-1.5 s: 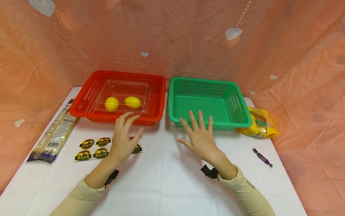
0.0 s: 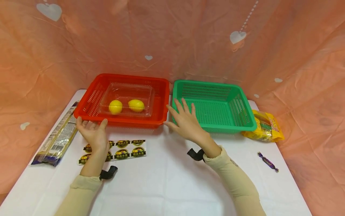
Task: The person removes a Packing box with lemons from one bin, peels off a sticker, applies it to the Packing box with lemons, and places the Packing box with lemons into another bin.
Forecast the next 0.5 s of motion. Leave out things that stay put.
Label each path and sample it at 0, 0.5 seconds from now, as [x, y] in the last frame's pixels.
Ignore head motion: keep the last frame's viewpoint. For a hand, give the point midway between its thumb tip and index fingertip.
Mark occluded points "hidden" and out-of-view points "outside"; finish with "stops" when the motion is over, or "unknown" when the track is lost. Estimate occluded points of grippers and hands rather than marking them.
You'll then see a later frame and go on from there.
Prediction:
right hand: [163, 114] [145, 86]

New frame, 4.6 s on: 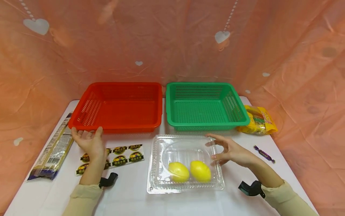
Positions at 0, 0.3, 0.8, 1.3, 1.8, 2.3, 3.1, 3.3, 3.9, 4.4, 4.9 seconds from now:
sheet of fruit stickers: [112, 157] [112, 157] [112, 157] [112, 157] [112, 157] [111, 157] [158, 121] [184, 118] [198, 121] [192, 122] [192, 121]
round black and yellow sticker: [86, 157] [86, 157] [86, 157] [86, 157] [86, 157] [85, 153] [131, 118] [160, 114] [176, 119] [177, 120] [179, 122]
left hand: [84, 127] [84, 127] [83, 127] [83, 129] [77, 151] [76, 153] [122, 120] [151, 116] [169, 122] [172, 124] [173, 127]
right hand: [206, 146] [206, 148] [206, 147] [210, 145] [218, 141] [220, 142] [220, 123] [204, 123] [182, 121] [178, 125] [177, 126]

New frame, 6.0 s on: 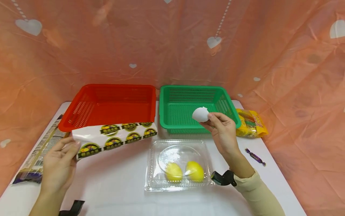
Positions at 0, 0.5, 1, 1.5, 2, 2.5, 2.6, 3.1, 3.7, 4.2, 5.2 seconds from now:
sheet of fruit stickers: [116, 137] [108, 153] [111, 154] stops
round black and yellow sticker: [201, 115] [207, 120] [207, 123] [201, 129] [194, 133] [193, 141] [192, 142] [190, 143] [184, 148] [183, 154] [182, 157]
left hand: [79, 140] [73, 151] [94, 139] [183, 148] [185, 140] [182, 141] [183, 141] [180, 147] [174, 153] [173, 156] [172, 159]
right hand: [206, 115] [213, 121] [212, 125] [206, 129] [200, 134] [190, 140] [190, 140] [190, 139] [188, 144] [187, 151] [185, 154]

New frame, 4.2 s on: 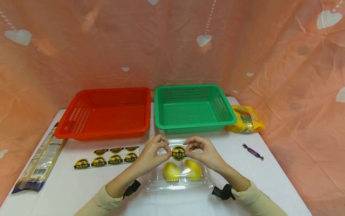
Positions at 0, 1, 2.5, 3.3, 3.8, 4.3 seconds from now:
left hand: [168, 155] [168, 159] [172, 146] [160, 141] [147, 154] [149, 159]
right hand: [183, 150] [181, 153] [179, 147] [188, 134] [233, 120] [227, 121]

